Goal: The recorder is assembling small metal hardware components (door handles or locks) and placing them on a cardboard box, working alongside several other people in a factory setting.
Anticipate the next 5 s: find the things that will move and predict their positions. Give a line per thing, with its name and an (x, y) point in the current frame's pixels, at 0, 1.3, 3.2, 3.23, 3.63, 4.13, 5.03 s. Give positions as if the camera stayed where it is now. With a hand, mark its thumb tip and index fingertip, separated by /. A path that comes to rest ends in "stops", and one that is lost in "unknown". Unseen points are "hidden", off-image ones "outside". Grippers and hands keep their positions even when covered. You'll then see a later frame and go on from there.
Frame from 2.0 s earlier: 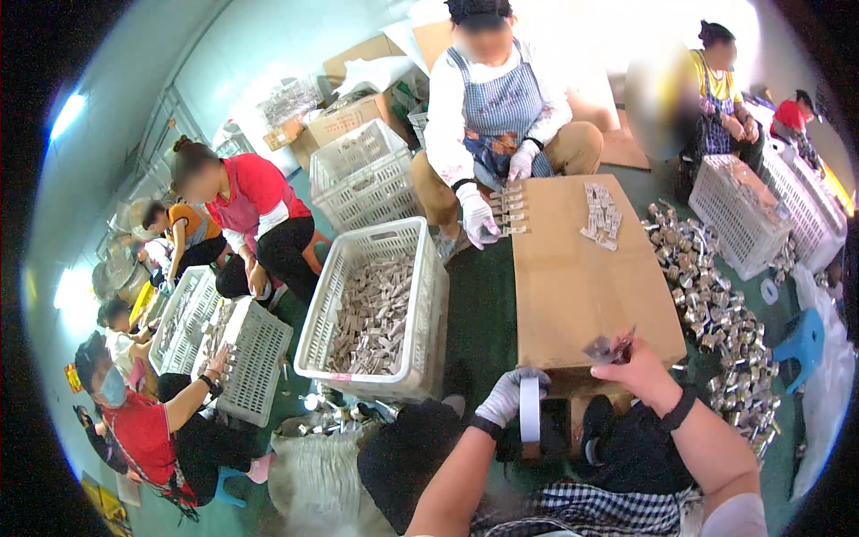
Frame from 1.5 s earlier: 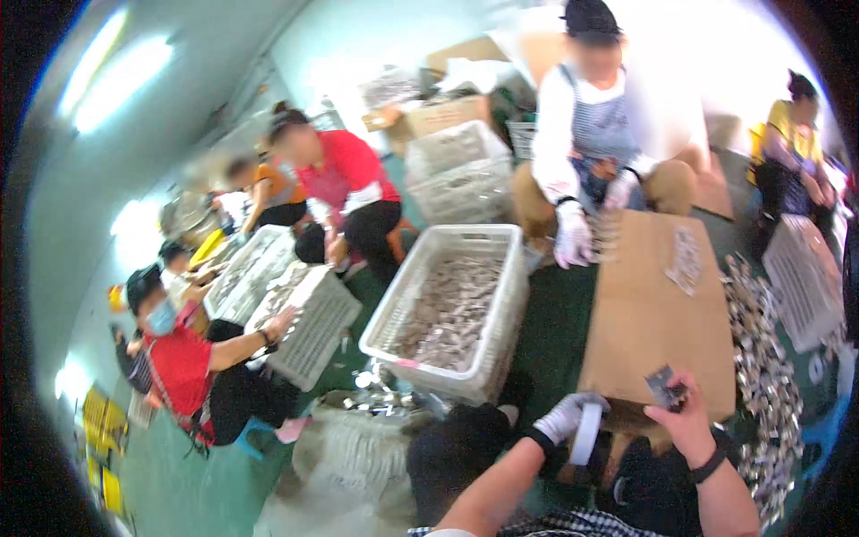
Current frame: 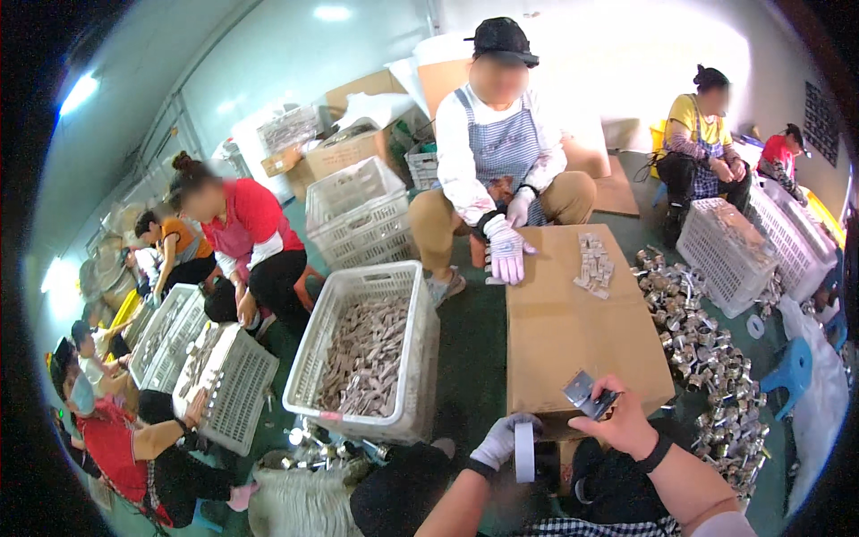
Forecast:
curved metal plate with rod handle: (589, 397) (576, 404) (646, 402) (646, 397) (644, 399) (657, 404) (549, 452)
left hand: (534, 444)/(537, 432) (547, 423)/(551, 423) (537, 415)/(542, 416) (535, 415)/(541, 416) (534, 417)/(541, 421) (542, 423)/(546, 422) (536, 428)/(549, 422)
right hand: (573, 429)/(597, 403) (547, 434)/(577, 398) (636, 429)/(650, 407) (639, 424)/(654, 403) (633, 428)/(646, 399) (650, 428)/(660, 390) (514, 471)/(533, 452)

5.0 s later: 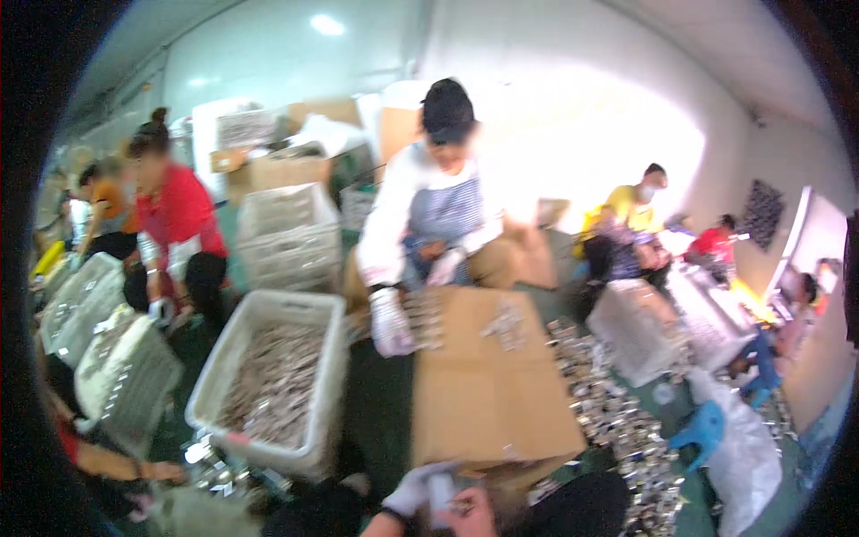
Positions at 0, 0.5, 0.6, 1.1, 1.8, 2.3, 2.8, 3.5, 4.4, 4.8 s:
roll of white tape: (440, 499) (441, 510) (442, 511) (428, 497) (427, 487) (440, 491) (429, 499) (406, 502) hidden hidden
curved metal plate with rod handle: (464, 499) (467, 510) (467, 511) (500, 489) (600, 446) (587, 433) (541, 440) (531, 421) (554, 411) (554, 411)
left hand: (453, 474)/(466, 471) (439, 491)/(450, 490) (440, 490)/(451, 489) (431, 478)/(438, 480) (427, 462)/(436, 467) (445, 466)/(452, 471) (432, 476)/(442, 483) (407, 470)/(412, 477) (400, 472)/(407, 484) (402, 472)/(411, 485)
right hand: (429, 515)/(448, 499) (440, 523)/(457, 508) (439, 524)/(456, 509) (466, 500)/(487, 483) (577, 472)/(595, 459) (571, 462)/(585, 446) (523, 469)/(536, 451) (528, 430)/(532, 409) (595, 511)/(595, 508) (616, 506)/(614, 496)

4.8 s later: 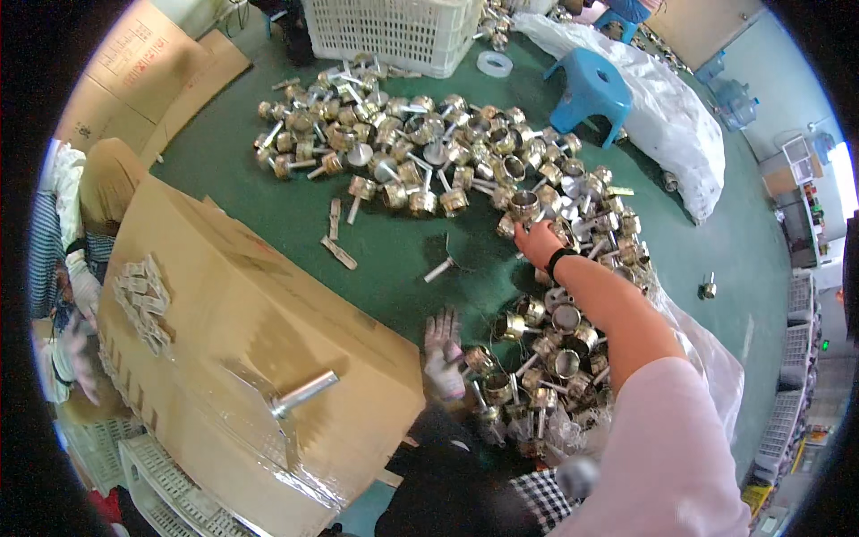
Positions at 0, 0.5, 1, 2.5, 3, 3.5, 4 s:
bunch of metal cups with stems: (525, 207) (528, 189) (171, 173) (148, 222) (126, 232) stops
metal cup with stem: hidden hidden hidden hidden (473, 220) (424, 198) hidden
left hand: outside outside outside/(367, 530) outside outside outside (348, 535)/(358, 527)
right hand: (535, 253)/(521, 239) (535, 199)/(533, 194) (153, 156)/(148, 138) (139, 243)/(142, 204) (472, 255)/(464, 248) (448, 205)/(439, 193) (487, 198)/(478, 186)

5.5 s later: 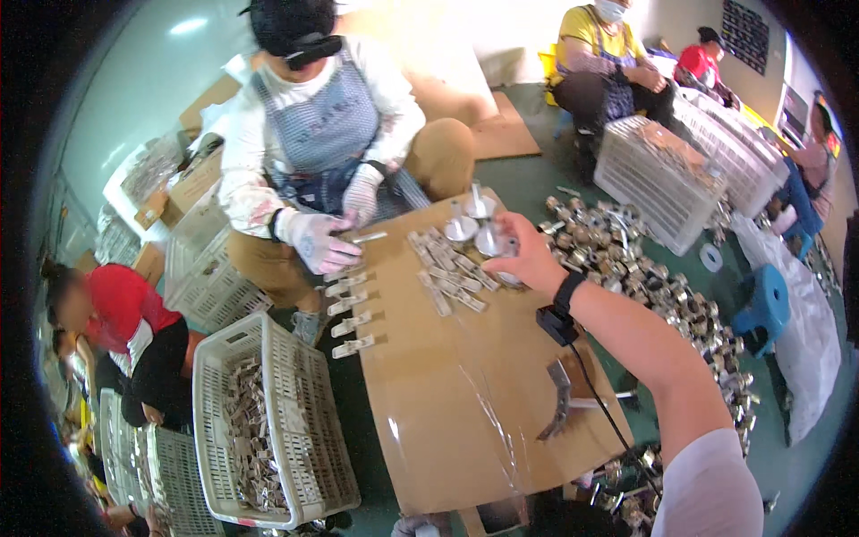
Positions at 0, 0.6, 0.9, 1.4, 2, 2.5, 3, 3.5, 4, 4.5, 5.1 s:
roll of white tape: hidden hidden hidden hidden hidden outside outside outside (441, 531) outside outside
metal cup with stem: hidden (634, 344) (635, 340) (629, 365) (499, 262) stops
metal cup with stem: hidden hidden hidden hidden hidden (546, 297) (495, 284) (468, 299) (432, 327) (528, 263) hidden
metal cup with stem: hidden hidden hidden hidden (677, 374) (576, 332) (535, 308) (542, 312) stops
right hand: (489, 269)/(498, 220) (618, 408)/(613, 402) (627, 355)/(630, 339) (608, 380)/(614, 364) (674, 403)/(676, 402) (554, 303)/(547, 293) (536, 303)/(524, 270) (536, 310)/(535, 276) (419, 330)/(441, 319) (534, 272)/(544, 252) (664, 382)/(669, 377)

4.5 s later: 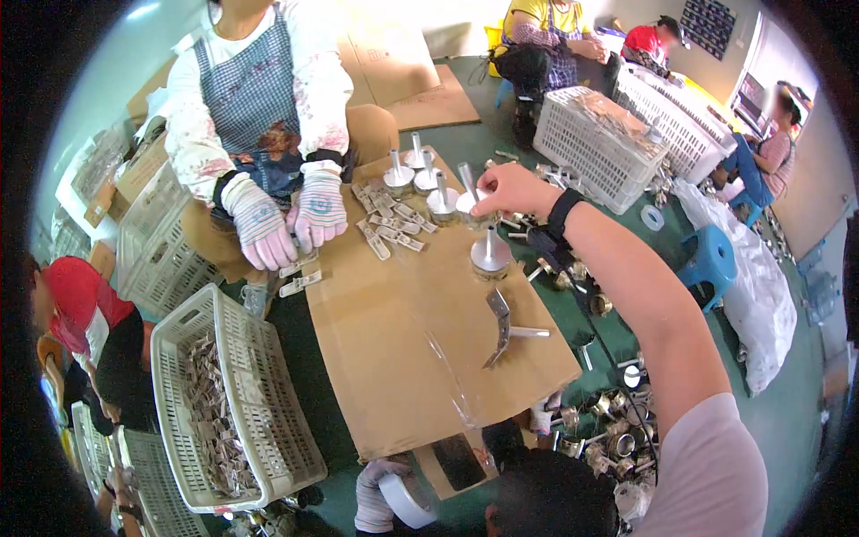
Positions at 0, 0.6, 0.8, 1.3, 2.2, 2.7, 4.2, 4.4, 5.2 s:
roll of white tape: (407, 501) (384, 511) (377, 510) (385, 506) (406, 494) (416, 484) (418, 457) (417, 458) (408, 487)
curved metal plate with rod handle: (505, 330) (505, 330) (505, 330) (505, 330) (505, 330) (505, 330) (563, 412) outside (435, 503)
metal cup with stem: (472, 207) hidden hidden hidden (458, 231) stops
metal cup with stem: hidden (601, 404) (596, 407) (599, 380) (501, 296) stops
metal cup with stem: hidden hidden hidden hidden (498, 265) (558, 235) hidden (522, 337) (522, 337)
left hand: (394, 480)/(401, 478) (363, 488)/(372, 491) (356, 485)/(364, 489) (364, 479)/(370, 480) (386, 467)/(396, 465) (399, 456)/(407, 452) (396, 427)/(405, 420) (392, 432)/(400, 424) (396, 457)/(409, 452)
right hand: (479, 217)/(489, 199) (615, 332)/(619, 327) (611, 424)/(615, 419) (606, 393)/(606, 393) (534, 277)/(536, 272) (574, 263)/(582, 255) (559, 426)/(564, 401) (534, 526)/(548, 497) (421, 528)/(439, 509)

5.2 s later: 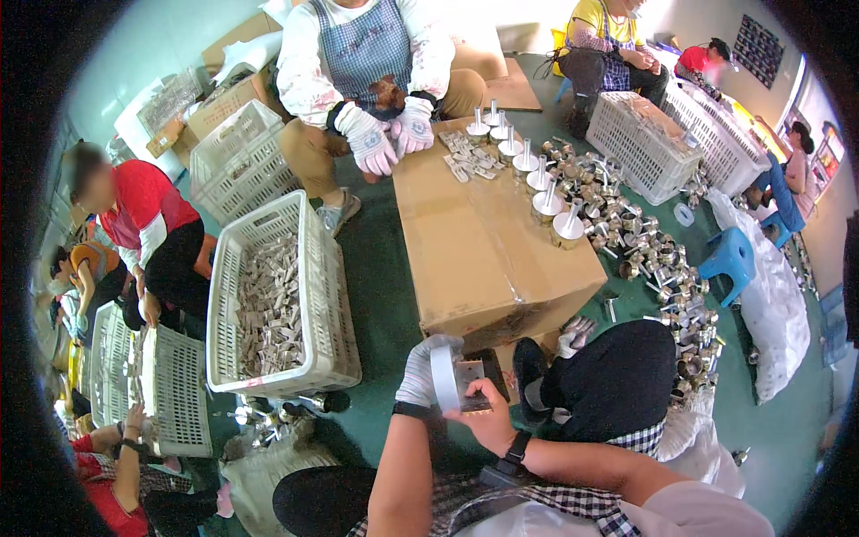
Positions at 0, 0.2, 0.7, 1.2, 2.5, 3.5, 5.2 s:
roll of white tape: (446, 379) (444, 379) (445, 376) (434, 384) (452, 381) (454, 381) (468, 386)
curved metal plate with rod handle: (471, 384) (470, 384) (470, 384) (547, 308) (475, 387) (605, 266) (420, 342)
left hand: (442, 345)/(453, 344) (440, 347)/(451, 347) (443, 343)/(453, 345) (427, 350)/(436, 353) (446, 347)/(456, 347) (450, 353)/(460, 349) (470, 359)/(477, 354)
right hand: (450, 417)/(471, 398) (449, 416)/(469, 398) (448, 415)/(466, 398) (543, 311)/(559, 290) (459, 417)/(477, 405) (611, 274)/(623, 265) (464, 337)/(430, 330)

